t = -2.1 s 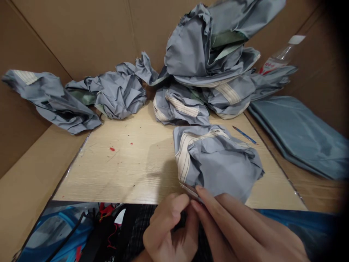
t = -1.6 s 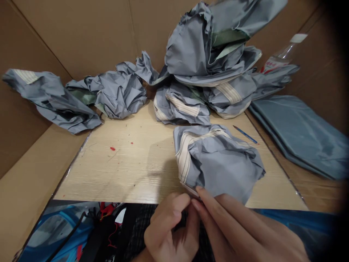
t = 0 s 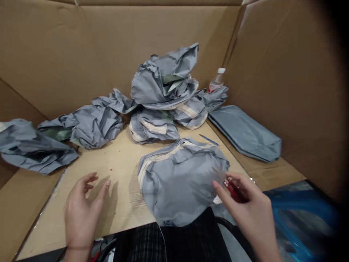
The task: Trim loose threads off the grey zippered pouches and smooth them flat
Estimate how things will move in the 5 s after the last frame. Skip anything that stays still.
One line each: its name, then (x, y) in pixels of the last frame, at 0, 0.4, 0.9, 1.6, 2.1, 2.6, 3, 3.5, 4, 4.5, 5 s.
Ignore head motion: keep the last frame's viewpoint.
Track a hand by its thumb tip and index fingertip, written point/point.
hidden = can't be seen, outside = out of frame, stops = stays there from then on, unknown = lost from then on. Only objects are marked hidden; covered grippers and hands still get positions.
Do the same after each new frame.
grey pouch with cream zipper: (181, 180) (183, 181) (176, 180) (135, 187) (130, 185) (131, 181) (131, 177) (129, 181) (126, 183) stops
red-handled thread snips: (232, 186) (245, 176) (238, 173) (200, 194) (195, 195) (190, 196) (188, 199) (189, 191) (193, 191) (191, 196) (187, 193)
left hand: (109, 181)/(99, 178) (152, 199)/(149, 184) (158, 225)/(167, 214) (183, 200)/(180, 185) (176, 187)/(177, 185) (168, 187)/(173, 175) (165, 183)/(173, 181) (168, 184)/(172, 180) (175, 204)/(177, 201) stops
right hand: (215, 181)/(222, 177) (232, 170)/(232, 170) (227, 171)/(232, 181) (190, 195)/(195, 202) (186, 195)/(190, 201) (184, 196)/(191, 207) (174, 203)/(179, 194) (178, 189)/(182, 200) (186, 192)/(187, 188) (188, 198)/(190, 191) (185, 194)/(185, 189)

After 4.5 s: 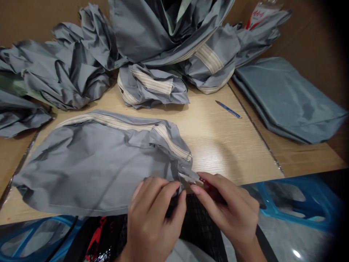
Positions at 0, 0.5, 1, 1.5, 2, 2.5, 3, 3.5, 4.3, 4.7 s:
red-handled thread snips: (201, 183) (194, 179) (194, 178) (192, 177) (192, 175) (199, 175) (210, 178) (233, 180) (223, 177) (213, 176)
left hand: (177, 189)/(180, 187) (177, 190)/(181, 187) (177, 190)/(180, 186) (177, 189)/(181, 186) (177, 190)/(182, 186) (176, 189)/(181, 186) (172, 160)/(166, 161) (179, 151)/(180, 168) (180, 163)/(172, 166) (175, 163)/(179, 169)
right hand: (195, 184)/(199, 176) (192, 179)/(193, 174) (196, 180)/(196, 176) (194, 177)/(193, 173) (195, 176)/(193, 174) (199, 177)/(200, 172) (206, 179)/(210, 172) (228, 181)/(233, 174) (213, 176)/(216, 170) (204, 174)/(205, 169)

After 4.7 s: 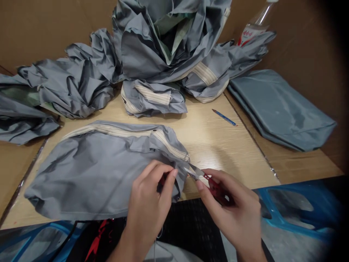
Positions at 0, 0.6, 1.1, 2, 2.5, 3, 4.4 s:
red-handled thread snips: (207, 182) (196, 186) (189, 184) (186, 182) (203, 178) (197, 180) (192, 175)
left hand: (173, 170)/(177, 175) (168, 171)/(172, 176) (170, 177)/(172, 179) (167, 174)/(172, 179) (168, 175)/(171, 178) (172, 172)/(176, 174) (172, 174)/(175, 176)
right hand: (200, 180)/(201, 175) (197, 189)/(193, 179) (196, 190)/(190, 179) (192, 186)/(186, 177) (201, 183)/(201, 172) (196, 183)/(196, 172) (194, 180)/(194, 168)

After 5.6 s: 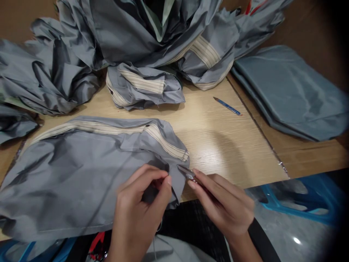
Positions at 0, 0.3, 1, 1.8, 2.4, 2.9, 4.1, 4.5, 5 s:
grey pouch with cream zipper: (92, 176) (90, 177) (84, 177) (90, 177) (79, 184) (88, 179) (83, 187) (96, 188) (110, 184)
red-handled thread snips: (192, 176) (202, 169) (191, 165) (217, 152) (239, 164) (206, 162) (204, 190) (198, 180) (227, 152)
left hand: (167, 177)/(171, 181) (167, 177)/(171, 182) (162, 179)/(163, 179) (157, 170)/(163, 178) (202, 168)/(202, 169) (173, 168)/(168, 148) (134, 205)/(139, 203) (157, 229)/(168, 236) outside
right hand: (195, 180)/(191, 169) (202, 175)/(202, 165) (180, 163)/(178, 168) (206, 146)/(208, 161) (219, 157)/(209, 155) (192, 161)/(186, 161) (185, 195)/(190, 189) (180, 181)/(194, 194) (201, 168)/(211, 170)

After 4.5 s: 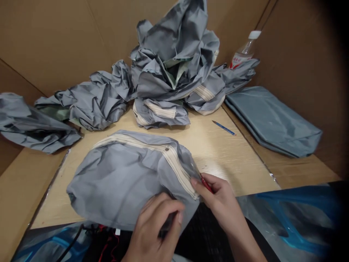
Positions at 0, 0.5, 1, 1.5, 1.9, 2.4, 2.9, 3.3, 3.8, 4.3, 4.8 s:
grey pouch with cream zipper: (133, 180) (147, 174) (157, 175) (139, 178) (131, 166) (116, 164) (102, 165) (99, 150) (92, 176) (125, 173) (126, 173)
red-handled thread snips: (203, 180) (219, 157) (222, 149) (208, 145) (194, 144) (177, 145) (182, 126) (187, 117) (195, 120) (183, 137) (185, 133)
left hand: (174, 213)/(183, 215) (83, 175)/(74, 164) (105, 161)/(105, 158) (75, 152)/(79, 159) (78, 141)/(80, 149) (68, 138)/(67, 147) (33, 138)/(40, 138) (1, 184)/outside outside/(2, 173) (85, 158)/(82, 142) (114, 158)/(112, 161)
right hand: (190, 179)/(201, 193) (204, 164)/(212, 172) (209, 158)/(219, 162) (195, 152)/(208, 157) (183, 142)/(189, 147) (167, 146)/(177, 154) (166, 130)/(183, 139) (175, 126)/(194, 134) (186, 127)/(194, 142) (169, 137)/(187, 151) (172, 137)/(182, 149)

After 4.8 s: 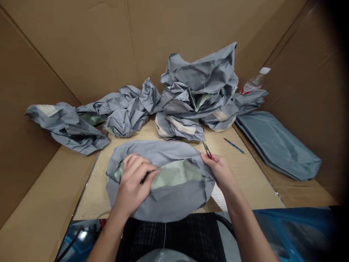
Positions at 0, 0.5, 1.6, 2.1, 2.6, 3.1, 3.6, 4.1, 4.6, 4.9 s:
red-handled thread snips: (208, 151) (223, 162) (203, 195) (202, 187) (205, 190) (185, 199) (174, 198) (170, 192) stops
left hand: (155, 168)/(156, 171) (152, 178)/(156, 179) (161, 188)/(160, 186) (151, 181)/(153, 186) (137, 181)/(142, 184) (138, 189)/(141, 190) (144, 189)/(136, 180) (142, 187)/(139, 186) (142, 189)/(140, 187) (145, 191)/(153, 184)
right hand: (198, 154)/(203, 164) (207, 160)/(207, 157) (200, 187)/(191, 186) (199, 182)/(191, 180) (202, 186)/(194, 181) (183, 201)/(184, 193) (174, 197)/(177, 190) stops

